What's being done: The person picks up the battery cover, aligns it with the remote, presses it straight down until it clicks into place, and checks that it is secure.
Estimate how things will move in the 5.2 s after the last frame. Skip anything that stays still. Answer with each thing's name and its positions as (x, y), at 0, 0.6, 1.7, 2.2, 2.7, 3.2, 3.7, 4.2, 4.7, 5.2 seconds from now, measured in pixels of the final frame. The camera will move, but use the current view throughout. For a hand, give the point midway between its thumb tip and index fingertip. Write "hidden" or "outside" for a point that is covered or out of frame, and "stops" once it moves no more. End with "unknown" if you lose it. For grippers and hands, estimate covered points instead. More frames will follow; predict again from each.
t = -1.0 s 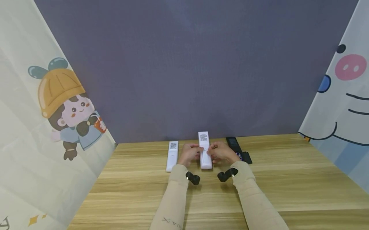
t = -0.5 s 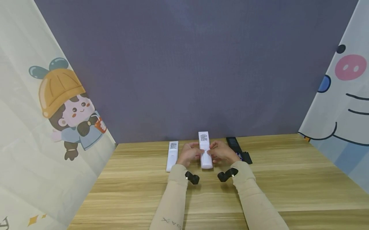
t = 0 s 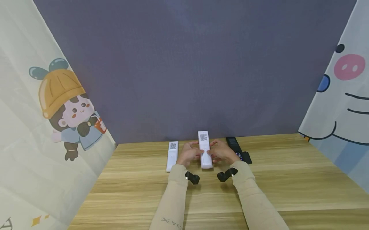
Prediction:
left hand: (203, 148) (202, 153) (201, 154) (201, 154) (201, 155) (202, 153) (202, 155) stops
right hand: (211, 150) (210, 156) stops

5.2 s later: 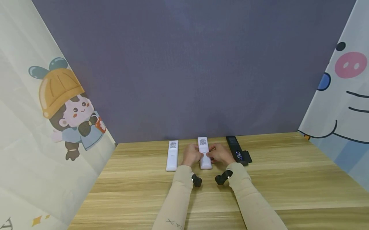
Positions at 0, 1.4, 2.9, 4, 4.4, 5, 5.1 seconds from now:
left hand: (202, 153) (203, 153) (208, 138) (233, 141) (235, 144) stops
right hand: (210, 154) (210, 155) (219, 137) (247, 142) (250, 148) stops

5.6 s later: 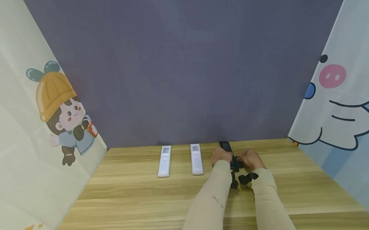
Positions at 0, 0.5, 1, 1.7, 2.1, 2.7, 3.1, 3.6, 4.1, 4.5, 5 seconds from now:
black battery cover: (240, 162) (240, 162) (240, 161) (240, 160) (240, 159) (240, 158) (240, 156) (237, 154) (234, 156) (232, 158) (231, 159)
right hand: (243, 162) (244, 162) (243, 161) (244, 157) (243, 157) (244, 155) (243, 152) (241, 151) (240, 152) (238, 153) (236, 153)

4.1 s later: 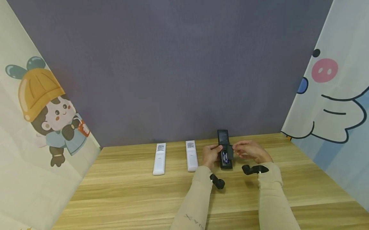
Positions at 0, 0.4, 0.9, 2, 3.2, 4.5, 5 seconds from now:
black battery cover: (229, 152) (228, 154) (226, 155) (227, 156) (227, 156) (227, 158) (227, 160)
left hand: (223, 146) (224, 146) (224, 145) (225, 145) (226, 145) (224, 149) (225, 154)

